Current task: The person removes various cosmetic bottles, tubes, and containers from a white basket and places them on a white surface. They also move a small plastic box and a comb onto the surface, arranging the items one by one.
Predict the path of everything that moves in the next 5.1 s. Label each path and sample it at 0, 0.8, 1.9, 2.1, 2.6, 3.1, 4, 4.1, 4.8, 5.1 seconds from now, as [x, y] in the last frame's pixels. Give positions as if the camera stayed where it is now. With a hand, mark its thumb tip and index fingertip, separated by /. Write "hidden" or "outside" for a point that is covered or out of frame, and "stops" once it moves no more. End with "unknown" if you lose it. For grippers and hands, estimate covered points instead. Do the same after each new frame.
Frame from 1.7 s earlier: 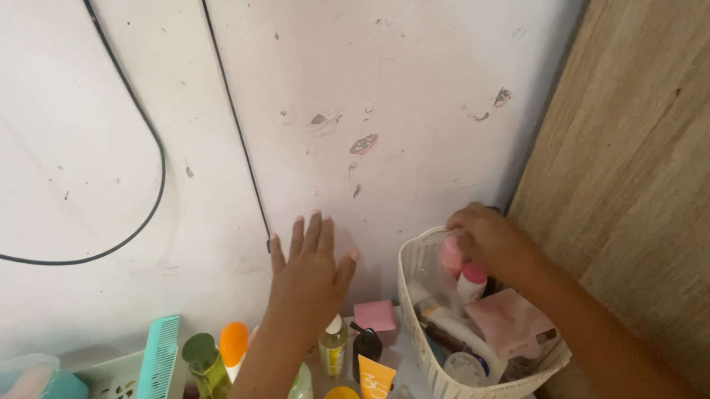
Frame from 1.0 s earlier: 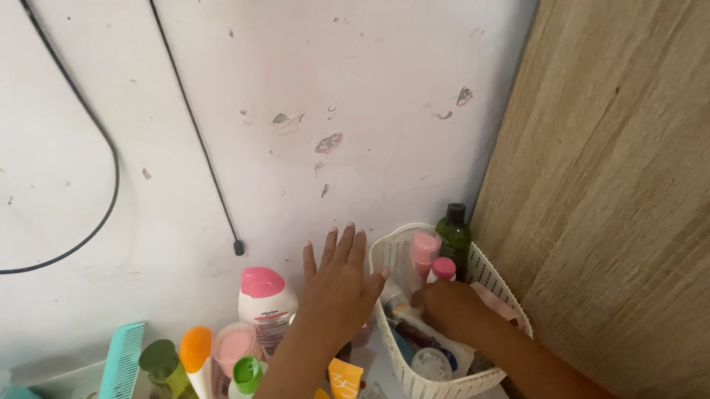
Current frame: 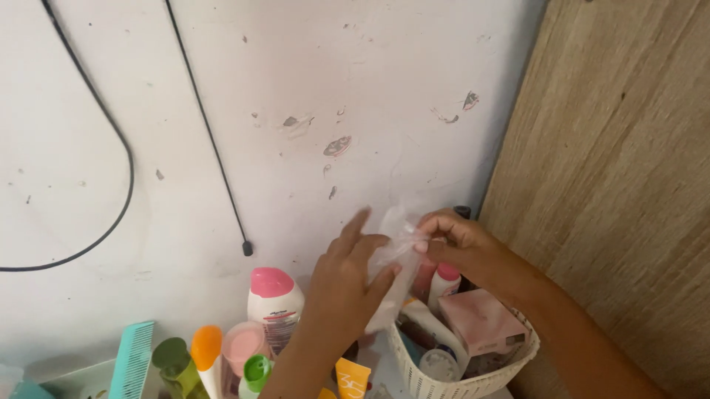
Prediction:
clear plastic bag: [393, 264] [195, 283] [91, 369] [76, 381] stops
white Nivea tube: [435, 330] [435, 330] [435, 330] [435, 330] [415, 308] [418, 308] [429, 248] [415, 242] [388, 259] [383, 267]
left hand: [394, 269]/[385, 242] [146, 317]/[161, 268] [76, 371]/[9, 373] [178, 304]/[131, 265] [406, 294]/[401, 258] [406, 323]/[411, 283] [424, 272]/[423, 243] [412, 262]/[411, 233] [395, 272]/[384, 282] [394, 280]/[384, 275]
right hand: [418, 244]/[422, 247] [388, 234]/[378, 228] [433, 256]/[427, 256] [423, 303]/[419, 305] [403, 324]/[425, 306] [410, 323]/[421, 301] [439, 200]/[432, 218] [441, 183]/[426, 206] [399, 204]/[388, 221] [387, 212]/[378, 235]

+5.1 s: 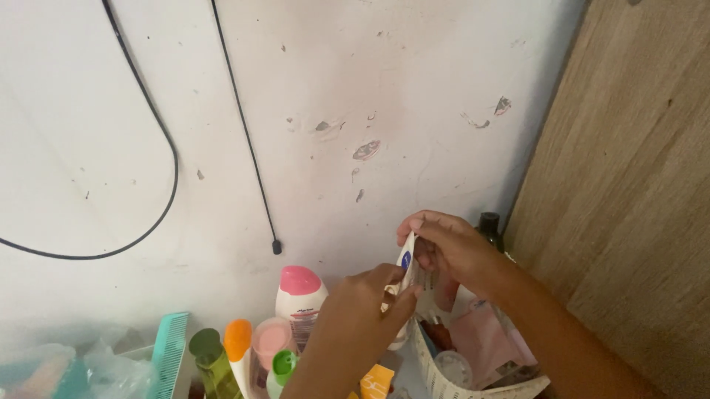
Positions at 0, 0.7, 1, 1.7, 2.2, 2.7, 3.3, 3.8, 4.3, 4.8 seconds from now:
white Nivea tube: [405, 277] [378, 298] [371, 353] [387, 396] [382, 387] stops
blue tube: [430, 353] [430, 353] [430, 353] [430, 353] [430, 353] [430, 353] [430, 353] [438, 336] [436, 290] [412, 262]
left hand: [416, 291]/[406, 285] [355, 291]/[320, 329] [338, 356]/[326, 362] outside/[372, 383] [397, 335]/[394, 300] [447, 302]/[451, 288] [449, 307]/[445, 284] [446, 310]/[431, 268] [430, 285]/[427, 264] [403, 263]/[399, 259]
right hand: [411, 221]/[401, 244] [440, 218]/[423, 223] [442, 220]/[428, 225] [468, 233]/[457, 234] [442, 355]/[430, 340] [437, 345]/[429, 346] [449, 349]/[443, 349] [450, 318]/[434, 315] [451, 278]/[445, 277] [436, 289]/[421, 288]

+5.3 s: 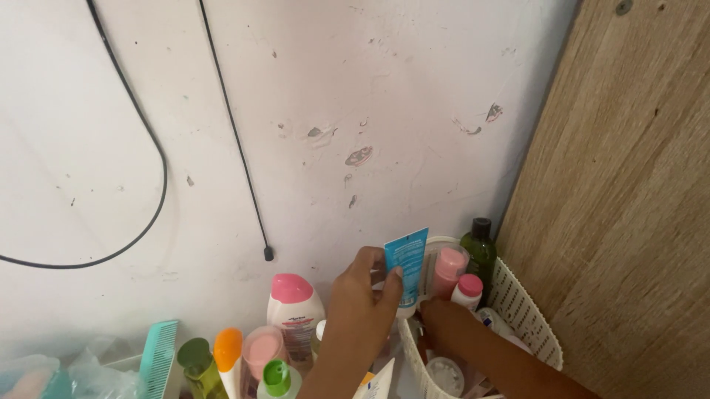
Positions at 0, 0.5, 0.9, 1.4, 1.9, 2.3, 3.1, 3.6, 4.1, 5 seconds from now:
blue tube: [405, 269] [375, 262] [294, 305] [248, 396] outside outside outside outside hidden hidden
dark red lip tint with silver cap: [436, 290] [442, 262] [394, 301] outside outside outside outside outside outside hidden
left hand: [396, 272]/[391, 269] [365, 266]/[362, 263] [278, 314]/[273, 314] outside/[229, 398] outside outside outside outside [325, 388]/[304, 355] [451, 289]/[453, 263]
right hand: [424, 342]/[423, 326] [436, 275]/[438, 270] [383, 320]/[390, 281] outside/[312, 398] outside/[320, 390] outside outside/[310, 392] outside/[296, 392] [434, 337]/[423, 309] [468, 284]/[466, 270]

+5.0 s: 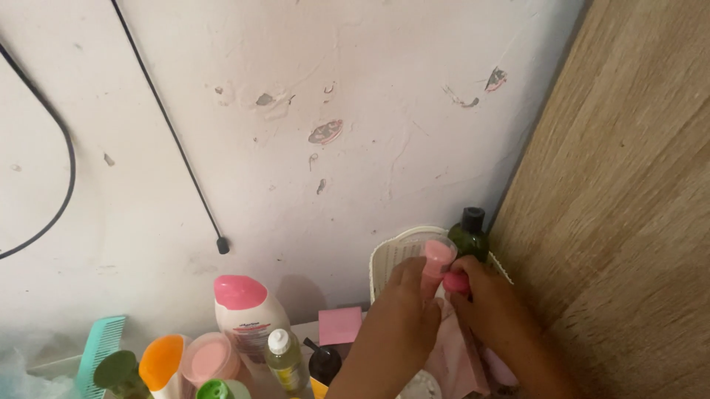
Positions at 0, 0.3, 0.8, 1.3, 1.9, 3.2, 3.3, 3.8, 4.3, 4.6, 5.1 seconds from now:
small white bottle with pink cap: [456, 284] [457, 276] [355, 321] [358, 365] stops
pink bottle with clear cap: [435, 267] [430, 277] [430, 277] [430, 277] [426, 284] [311, 260] [299, 275] [285, 309] [285, 312] [298, 298] [298, 298]
dark green bottle with black cap: [468, 237] [468, 237] [468, 237] [468, 237] [468, 237] [468, 237] [468, 237] [468, 237] [468, 237] [468, 237] [420, 320]
left hand: [427, 305]/[432, 272] [401, 293]/[403, 255] [306, 287]/[313, 244] [294, 299]/[309, 260] [309, 293]/[320, 255] [263, 292]/[268, 253] [262, 292]/[265, 254] [247, 294]/[256, 256] [246, 288]/[253, 250] [270, 276]/[275, 238] [328, 287]/[338, 247]
right hand: [451, 290]/[450, 273] [471, 267]/[471, 246] [366, 311]/[351, 282] [361, 369]/[350, 347] [431, 274]/[423, 239] [320, 261]/[319, 214] [303, 281]/[298, 235] [278, 326]/[262, 290] [287, 321]/[259, 296] [380, 268]/[374, 260] [442, 321]/[417, 301]

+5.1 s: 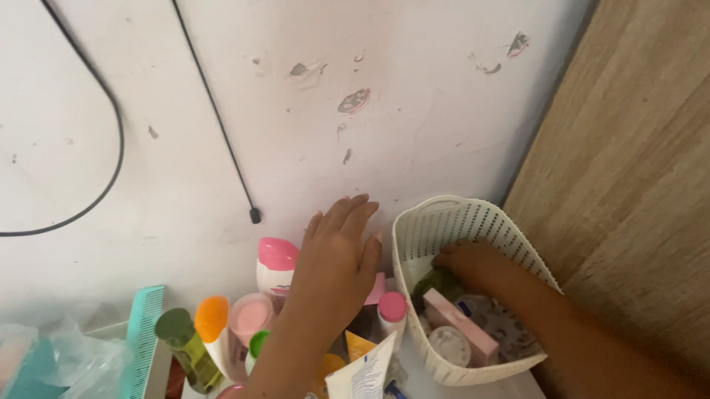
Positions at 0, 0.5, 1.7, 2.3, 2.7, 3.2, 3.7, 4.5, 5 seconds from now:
dark green bottle with black cap: [438, 285] [434, 269] hidden hidden outside [40, 278] [150, 275] [182, 287] [167, 299]
left hand: [368, 241]/[374, 206] [375, 249]/[378, 216] [350, 258]/[337, 213] [131, 229]/[125, 198] [104, 246]/[89, 218] [173, 268]/[168, 248] [207, 291]/[204, 270] [214, 295]/[219, 278] [184, 258]/[216, 253]
right hand: [458, 284]/[435, 268] [462, 271]/[436, 264] [361, 290]/[333, 231] [294, 217]/[284, 198] [256, 220]/[250, 205] [265, 231]/[260, 221] [271, 241]/[268, 235] [269, 245]/[264, 240] [266, 250]/[262, 239]

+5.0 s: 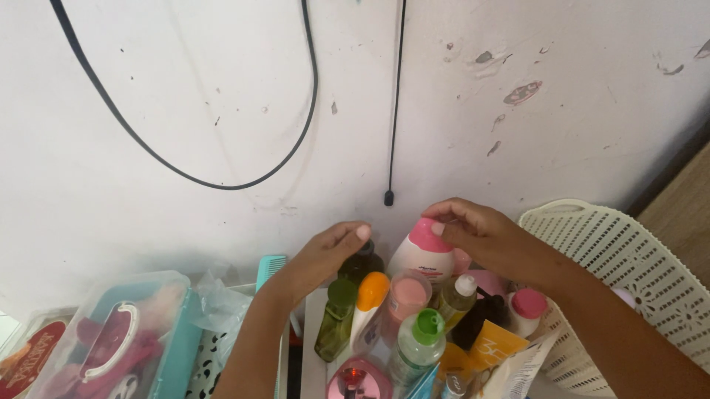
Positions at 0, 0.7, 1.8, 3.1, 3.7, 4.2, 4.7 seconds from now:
roll-on deodorant with lilac cap: [625, 316] [625, 316] [598, 317] [675, 253] [467, 265] [356, 303] [358, 348]
left hand: [366, 229]/[371, 229] [518, 173]/[476, 141] [672, 249]/[624, 228] [626, 281]/[572, 212] [486, 286]/[450, 240] [382, 321]/[357, 271] [379, 367]/[360, 307]
right hand: [437, 232]/[422, 221] [564, 219]/[542, 213] [624, 326]/[601, 313] [637, 244]/[629, 202] [509, 207]/[478, 192] [430, 229]/[416, 222] [423, 239]/[414, 236]

